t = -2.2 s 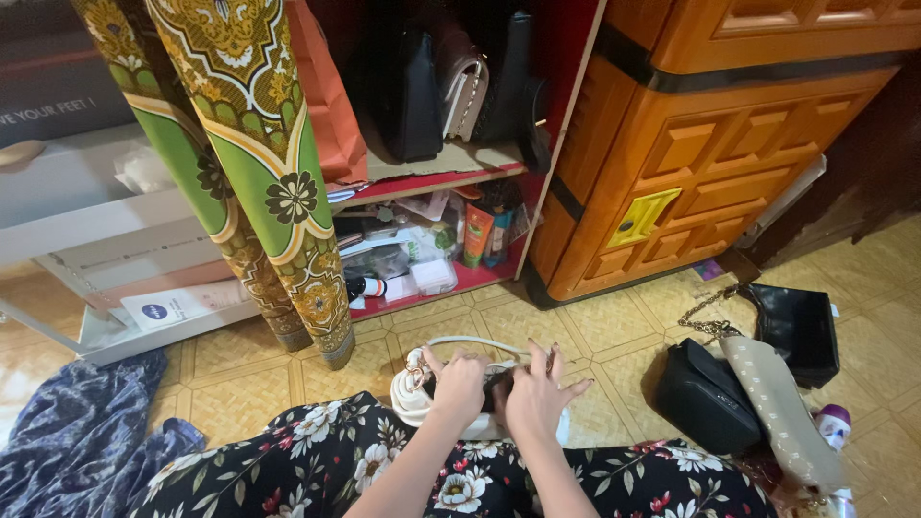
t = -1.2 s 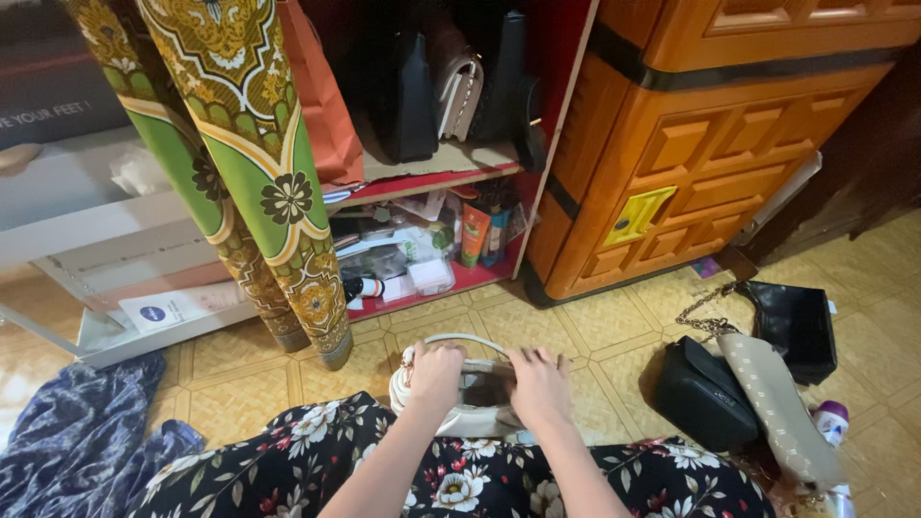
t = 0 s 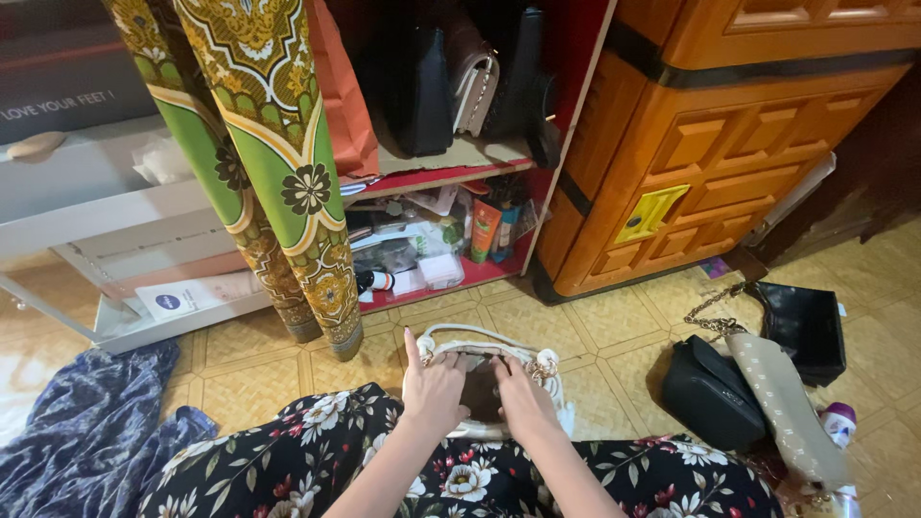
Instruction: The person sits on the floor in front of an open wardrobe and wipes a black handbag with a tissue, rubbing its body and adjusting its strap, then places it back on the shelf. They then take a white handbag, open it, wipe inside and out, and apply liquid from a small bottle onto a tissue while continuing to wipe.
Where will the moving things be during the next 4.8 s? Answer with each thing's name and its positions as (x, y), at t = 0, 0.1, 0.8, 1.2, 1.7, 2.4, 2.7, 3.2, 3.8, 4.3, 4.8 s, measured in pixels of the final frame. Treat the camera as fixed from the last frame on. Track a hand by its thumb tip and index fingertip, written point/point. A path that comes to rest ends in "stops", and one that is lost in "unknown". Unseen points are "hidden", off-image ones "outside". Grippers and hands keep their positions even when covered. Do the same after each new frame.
white handbag: (481, 388) (480, 389) (480, 390) (479, 393) (480, 392) (284, 452) stops
small red dropper bottle: hidden hidden hidden hidden hidden hidden hidden hidden (546, 403) (538, 385) (484, 360)
left hand: (462, 416)/(461, 356) (464, 410)/(459, 362) (453, 393)/(415, 342) (453, 389)/(411, 341) (428, 367)/(404, 349) (451, 373)/(452, 346) (485, 383)/(489, 365) (530, 389)/(533, 367) (520, 395)/(516, 382) (531, 401)/(525, 346) (497, 364)/(491, 353)
right hand: (514, 409)/(495, 359) (511, 399)/(496, 371) (526, 392)/(553, 370) (528, 390)/(553, 368) (533, 387)/(555, 365) (528, 394)/(556, 349) (519, 401)/(536, 353) (542, 394)/(550, 370) (566, 419)/(559, 384) (557, 393)/(558, 374) (517, 358)/(514, 346)

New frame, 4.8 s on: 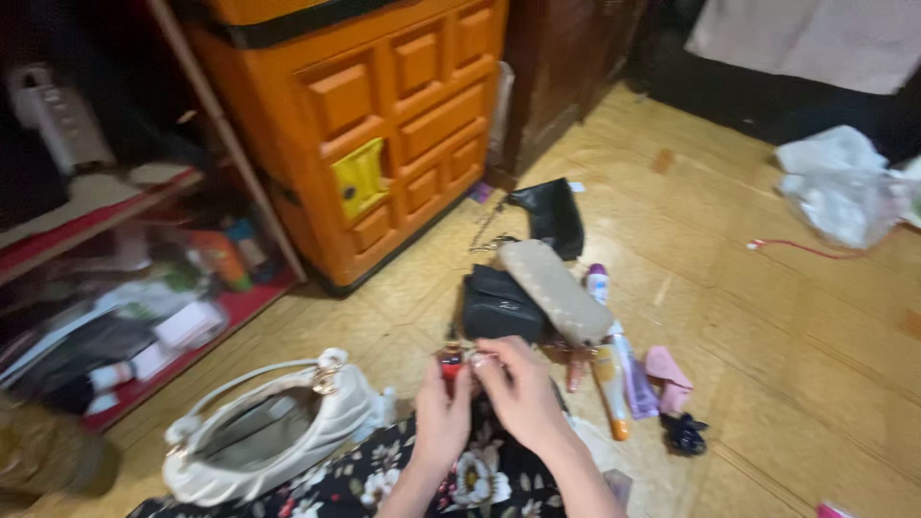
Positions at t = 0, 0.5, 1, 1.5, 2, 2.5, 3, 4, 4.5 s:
small red dropper bottle: (452, 366) (434, 385) (476, 378) (498, 366) (499, 366) (497, 367) (479, 362) (475, 356) (468, 352)
white tissue: (384, 407) (461, 380) (530, 355) (501, 373) (504, 373) (510, 367) (489, 359) (483, 349) (475, 359)
left hand: (465, 369)/(460, 358) (445, 393)/(437, 380) (471, 386)/(481, 374) (499, 395)/(491, 353) (501, 398)/(496, 352) (495, 397)/(491, 353) (481, 392)/(479, 350) (464, 385)/(471, 345) (463, 382)/(464, 338)
right hand: (484, 363)/(482, 350) (463, 413)/(478, 394) (539, 367)/(541, 353) (509, 396)/(507, 376) (514, 395)/(513, 374) (515, 377)/(510, 359) (497, 376)/(494, 355) (485, 365)/(479, 344) (468, 371)/(478, 342)

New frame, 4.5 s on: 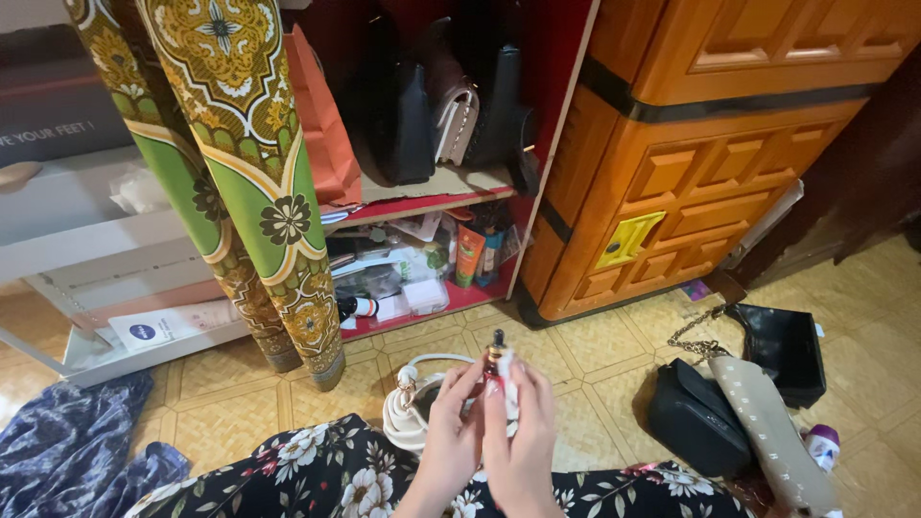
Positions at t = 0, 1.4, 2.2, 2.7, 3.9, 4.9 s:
small red dropper bottle: (495, 371) (460, 385) (459, 387) (451, 381) (472, 379) (477, 367)
white tissue: (508, 380) (519, 405) (508, 399) (539, 427) (503, 374) (495, 366)
left hand: (492, 402)/(492, 358) (498, 384)/(481, 382) (498, 391)/(484, 377) (473, 377)/(472, 372) (456, 364)/(480, 350) (471, 359)/(497, 336)
right hand: (499, 391)/(508, 361) (553, 387)/(545, 380) (556, 396)/(538, 390) (553, 405)/(548, 410) (507, 404)/(514, 390) (493, 418)/(486, 380)

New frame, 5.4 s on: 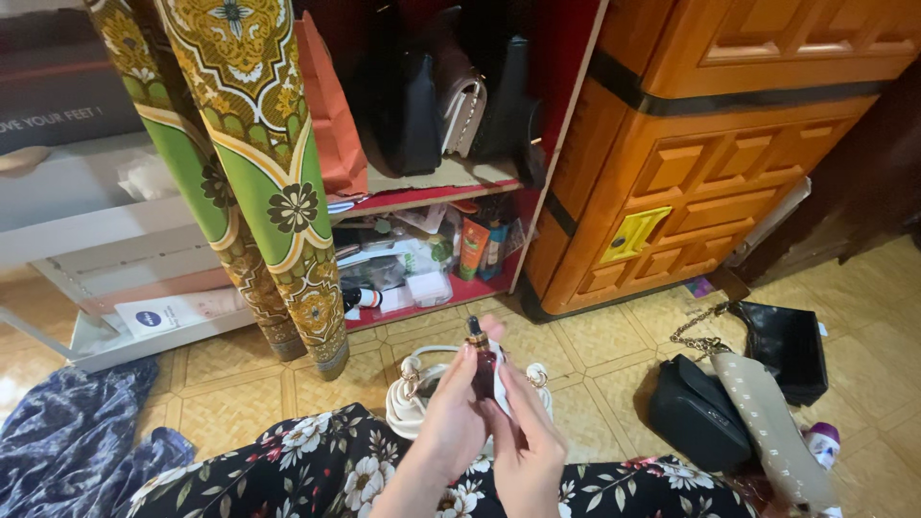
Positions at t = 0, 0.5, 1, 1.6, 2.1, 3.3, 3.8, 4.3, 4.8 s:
small red dropper bottle: (484, 364) (479, 369) (477, 375) (485, 376) (493, 378) (483, 383) (480, 387) (485, 382) (491, 377)
white tissue: (499, 377) (537, 389) (517, 366) (503, 359) (521, 353) (502, 365) (506, 363) (505, 356) (516, 355)
left hand: (466, 350)/(489, 327) (463, 347)/(481, 332) (475, 377)/(471, 372) (467, 378)/(488, 364) (468, 376)/(494, 358) (481, 382)/(491, 357) (484, 397)/(491, 348) (486, 387)/(495, 353) (488, 391)/(499, 354)
right hand: (490, 406)/(503, 367) (528, 409)/(539, 385) (513, 406)/(514, 366) (512, 408)/(504, 367) (526, 404)/(522, 363) (500, 420)/(493, 388) (505, 420)/(496, 383) (508, 414)/(498, 374) (520, 413)/(511, 370)

